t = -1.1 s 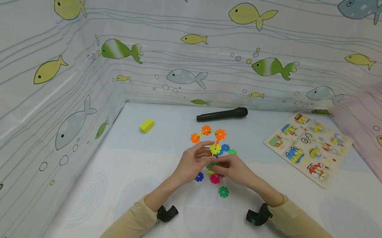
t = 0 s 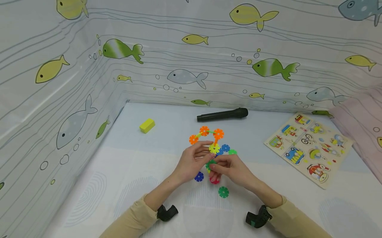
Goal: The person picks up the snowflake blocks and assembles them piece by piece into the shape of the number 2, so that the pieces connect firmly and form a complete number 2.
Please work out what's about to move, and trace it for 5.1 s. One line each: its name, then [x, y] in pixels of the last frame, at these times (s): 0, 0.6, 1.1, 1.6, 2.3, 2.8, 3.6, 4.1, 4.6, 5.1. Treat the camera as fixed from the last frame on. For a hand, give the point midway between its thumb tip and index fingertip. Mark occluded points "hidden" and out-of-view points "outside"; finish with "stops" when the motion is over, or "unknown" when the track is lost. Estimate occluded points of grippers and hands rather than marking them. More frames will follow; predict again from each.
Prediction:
multicolored snowflake block chain: [215, 141] [215, 143] [215, 143] [215, 143] [216, 144] [225, 139] stops
dark green snowflake block: [211, 164] [210, 165] [210, 166] [209, 166] [209, 164] [215, 158] stops
right hand: [206, 169] [206, 168] [205, 168] [205, 167] [213, 156] [221, 149] [228, 152] [223, 167] [225, 166] [222, 159]

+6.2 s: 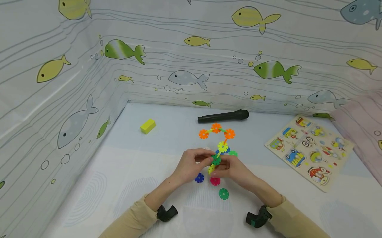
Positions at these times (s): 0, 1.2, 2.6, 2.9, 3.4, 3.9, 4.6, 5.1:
multicolored snowflake block chain: [225, 140] [220, 137] [222, 139] [224, 139] [227, 138] [222, 135] [220, 133] [219, 132]
yellow snowflake block: [212, 168] [211, 166] [211, 167] [211, 165] [211, 163] [212, 160] stops
right hand: [207, 170] [204, 170] [212, 162] [215, 161] [217, 159] [232, 152] [230, 157] [231, 158]

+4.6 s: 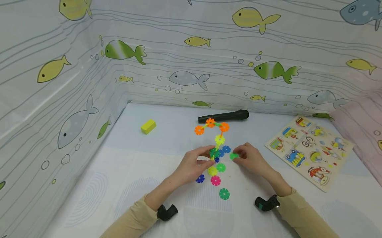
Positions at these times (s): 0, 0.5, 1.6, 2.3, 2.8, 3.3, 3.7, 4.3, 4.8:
multicolored snowflake block chain: [221, 134] [220, 132] [218, 133] [217, 133] [216, 134] [214, 134] [211, 132] [213, 134] [218, 135]
light green snowflake block: [234, 156] [234, 157] [212, 166] [211, 167] [211, 168] [211, 167] [211, 166] stops
right hand: [231, 157] [231, 158] [208, 169] [208, 168] [208, 167] [208, 165] [208, 164] [207, 169] [207, 170]

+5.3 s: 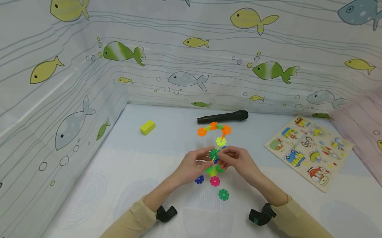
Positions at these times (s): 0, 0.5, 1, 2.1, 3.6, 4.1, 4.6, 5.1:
multicolored snowflake block chain: [221, 140] [219, 141] [218, 140] [216, 135] [214, 134] [217, 139] stops
dark green snowflake block: [214, 155] [213, 154] [212, 152] [211, 149] [210, 147] [213, 152] stops
light blue snowflake block: [226, 150] [226, 150] [227, 152] [208, 172] [205, 170] [207, 172] stops
left hand: [211, 156] [210, 156] [208, 154] [206, 150] [207, 150] [210, 154] stops
right hand: [215, 157] [222, 152] [224, 154] [205, 174] [197, 175] [200, 181] stops

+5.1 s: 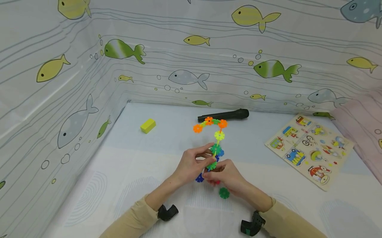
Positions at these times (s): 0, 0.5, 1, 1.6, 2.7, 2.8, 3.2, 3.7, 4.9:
dark green snowflake block: [215, 149] [212, 147] [211, 146] [211, 147] [210, 144] [210, 144] [210, 144] stops
yellow snowflake block: [214, 155] hidden hidden hidden [208, 150] [208, 150] [209, 150] stops
light green snowflake block: [212, 165] [207, 162] [205, 161] [205, 161] [205, 159] [205, 159] [207, 159] stops
light blue snowflake block: [208, 171] [202, 169] [201, 167] [201, 167] [200, 165] [201, 166] [204, 167] [206, 167] [206, 164]
light blue snowflake block: [220, 153] [220, 153] [220, 153] [220, 154] [213, 166] [209, 170] [202, 176] [202, 175] [203, 173]
left hand: [212, 152] [208, 150] [207, 148] [207, 149] [206, 146] [206, 146] [207, 146] [208, 147] [207, 150]
right hand: [201, 177] [209, 169] [218, 155] [217, 156] [208, 173] [204, 178] [198, 184] [200, 181] [200, 174]

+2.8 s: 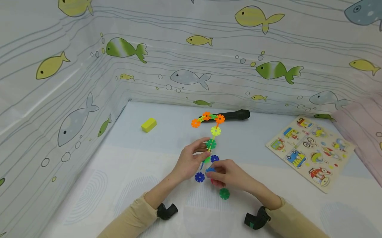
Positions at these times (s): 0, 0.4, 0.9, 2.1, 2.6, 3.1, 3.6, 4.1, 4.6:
multicolored snowflake block chain: [216, 132] [215, 131] [216, 131] [218, 130] [217, 129] [219, 129] [218, 126] [219, 127] [224, 129]
dark green snowflake block: [211, 144] [211, 144] [213, 145] [214, 143] [213, 141] [214, 141] [213, 139] [214, 139] [218, 139]
light green snowflake block: [207, 159] [208, 159] [210, 160] [209, 157] [208, 154] [208, 154] [208, 151] [209, 151] [211, 151]
light blue snowflake block: [210, 171] [204, 177] [204, 175] [204, 173] [204, 170] [204, 170] [204, 168] stops
light green snowflake block: [221, 167] [221, 167] [221, 167] [221, 167] [221, 167] [222, 168] [214, 165] [212, 162] [211, 162]
right hand: [205, 178] [199, 184] [201, 182] [201, 174] [218, 164] [218, 169] [210, 170] [208, 168] [209, 166]

